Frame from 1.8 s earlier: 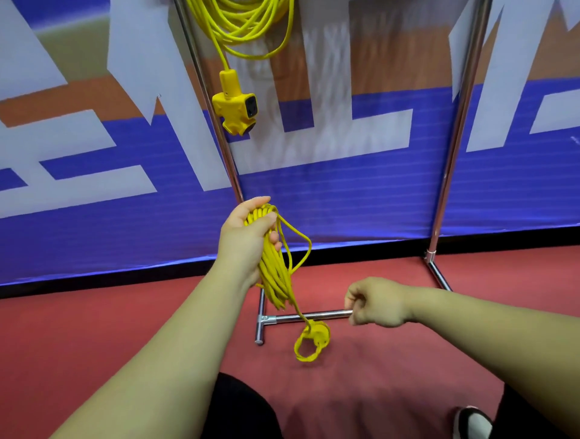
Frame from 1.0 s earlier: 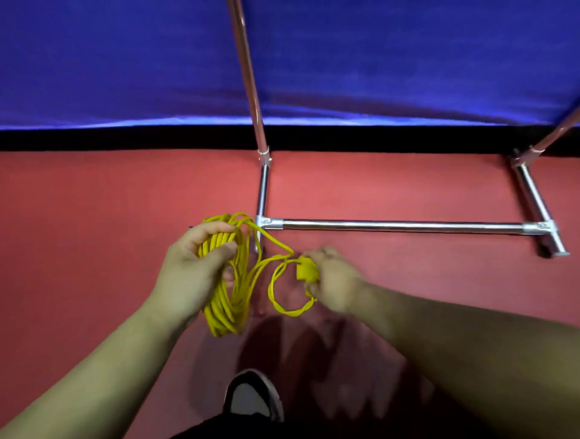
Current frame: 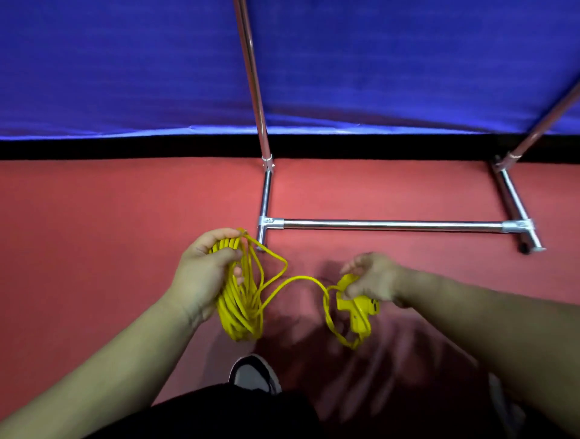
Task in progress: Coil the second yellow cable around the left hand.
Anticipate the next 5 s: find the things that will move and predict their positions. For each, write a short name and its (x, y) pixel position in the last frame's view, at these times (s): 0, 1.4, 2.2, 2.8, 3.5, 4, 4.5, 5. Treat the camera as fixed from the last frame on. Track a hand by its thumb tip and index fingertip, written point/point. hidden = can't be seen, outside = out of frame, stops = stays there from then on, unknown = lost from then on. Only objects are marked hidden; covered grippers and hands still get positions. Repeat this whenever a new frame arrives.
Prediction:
yellow extension cable with multi-socket head: (243, 294) hidden hidden hidden (451, 183) (444, 157) (415, 181) (389, 198)

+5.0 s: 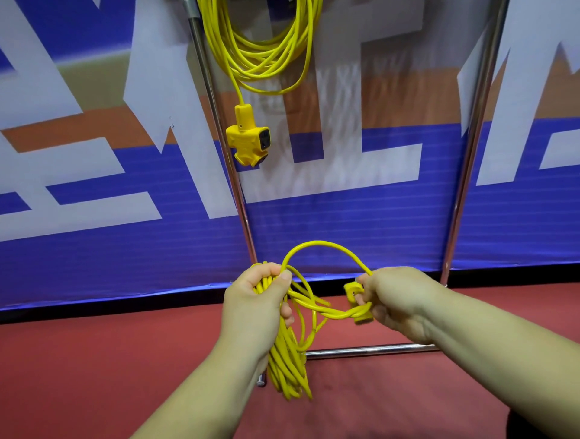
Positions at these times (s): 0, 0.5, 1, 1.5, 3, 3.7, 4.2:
yellow extension cable with multi-socket head: (292, 335) (294, 338) (299, 335) (293, 338) (307, 346) (305, 333) (302, 344)
left hand: (287, 270)/(290, 272) (291, 272)/(290, 273) (297, 269)/(296, 272) (288, 269)/(290, 271) (314, 283)/(315, 288) (305, 269)/(307, 281) (302, 273)/(308, 282)
right hand: (366, 300)/(354, 287) (348, 267)/(345, 229) (368, 249)/(343, 238) (360, 245)/(360, 242) (412, 187)/(408, 181) (366, 278)/(362, 246) (380, 260)/(350, 262)

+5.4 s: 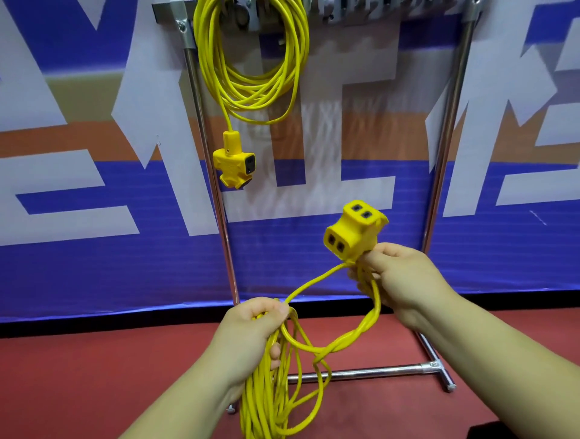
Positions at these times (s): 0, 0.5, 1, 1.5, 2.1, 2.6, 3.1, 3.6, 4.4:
yellow extension cable with multi-socket head: (276, 376) (280, 372) (266, 354) (269, 353) (255, 326) (228, 322) (217, 331) (262, 357) (320, 368)
left hand: (288, 304)/(292, 312) (297, 307)/(298, 317) (261, 289)/(267, 294) (266, 284)/(267, 286) (244, 271)/(242, 259) (193, 268)/(191, 257) (185, 278)/(183, 270) (280, 298)/(282, 285) (339, 320)/(339, 322)
right hand: (354, 255)/(355, 260) (361, 276)/(358, 271) (393, 261)/(387, 256) (350, 275)/(353, 288) (310, 353)/(313, 318) (285, 360)/(303, 338) (334, 325)/(344, 327) (338, 307)/(334, 304) (347, 297)/(354, 297)

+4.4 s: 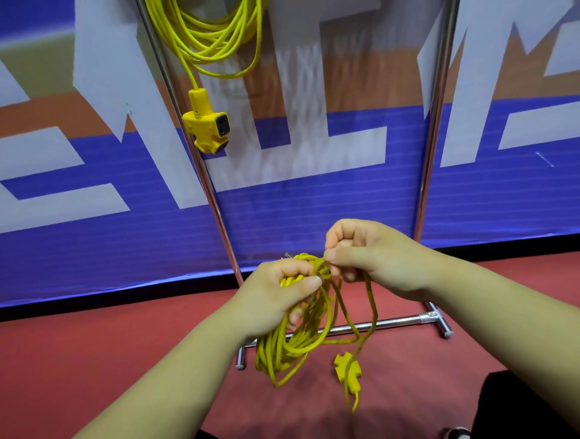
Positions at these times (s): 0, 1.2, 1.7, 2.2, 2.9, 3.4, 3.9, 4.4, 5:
yellow extension cable with multi-socket head: (299, 324) (216, 307) (228, 290) (278, 307) (289, 311) (288, 298) (247, 273) (236, 295) (264, 303)
left hand: (319, 278)/(320, 280) (211, 255)/(203, 235) (212, 245)/(208, 225) (272, 265)/(274, 240) (298, 263)/(312, 246) (298, 261)/(305, 264) (214, 220)/(222, 213) (202, 226)/(226, 225) (256, 262)/(233, 233)
right hand: (324, 254)/(330, 253) (318, 254)/(325, 256) (336, 285)/(326, 284) (325, 253)/(330, 246) (313, 256)/(324, 249) (328, 290)/(347, 270) (325, 289)/(326, 285) (296, 255)/(289, 254) (282, 292)/(275, 290)

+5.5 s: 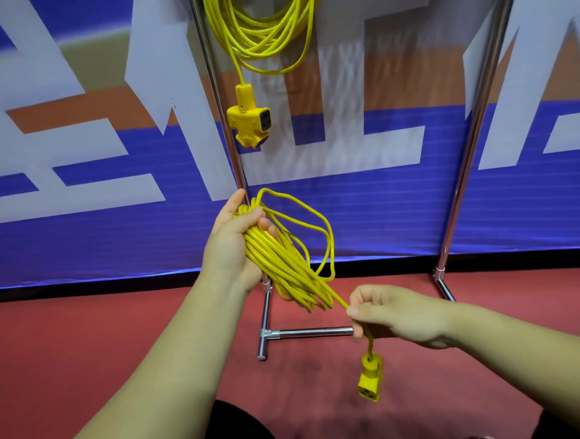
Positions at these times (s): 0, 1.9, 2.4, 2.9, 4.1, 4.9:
yellow extension cable with multi-socket head: (288, 258) (342, 330) (359, 323) (364, 305) (374, 253) (352, 285)
right hand: (346, 313)/(358, 318) (351, 310)/(321, 241) (368, 285)/(347, 236) (380, 238)/(351, 225) (418, 210)/(414, 179) (373, 237)/(355, 231)

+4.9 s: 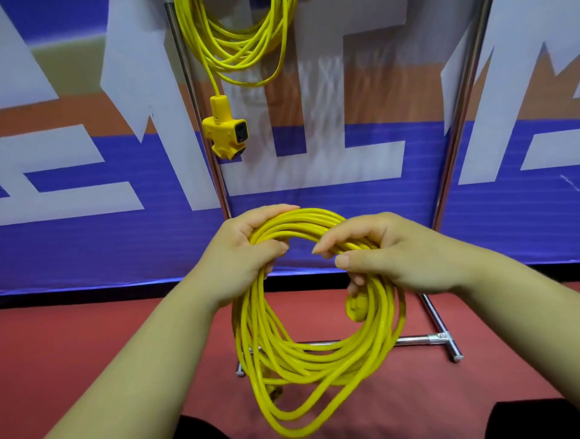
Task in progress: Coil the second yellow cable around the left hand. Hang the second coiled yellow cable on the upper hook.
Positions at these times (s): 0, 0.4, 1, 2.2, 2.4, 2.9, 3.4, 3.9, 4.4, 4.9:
yellow extension cable with multi-socket head: (315, 310) (337, 262) (373, 217) (360, 238) (357, 248) (348, 271) (359, 264) (403, 191) outside outside
left hand: (285, 245)/(297, 209) (305, 272)/(306, 232) (326, 250)/(314, 240) (311, 223)/(309, 212) (305, 232)/(313, 210) (310, 244)/(329, 213) (310, 268)/(318, 213) (352, 163)/(359, 97) outside outside
right hand: (337, 260)/(317, 254) (361, 213)/(349, 210) (411, 175)/(404, 164) (393, 200)/(383, 170) (389, 219)/(383, 185) (387, 235)/(366, 175) (392, 208)/(381, 175) (466, 162)/(475, 97) outside outside

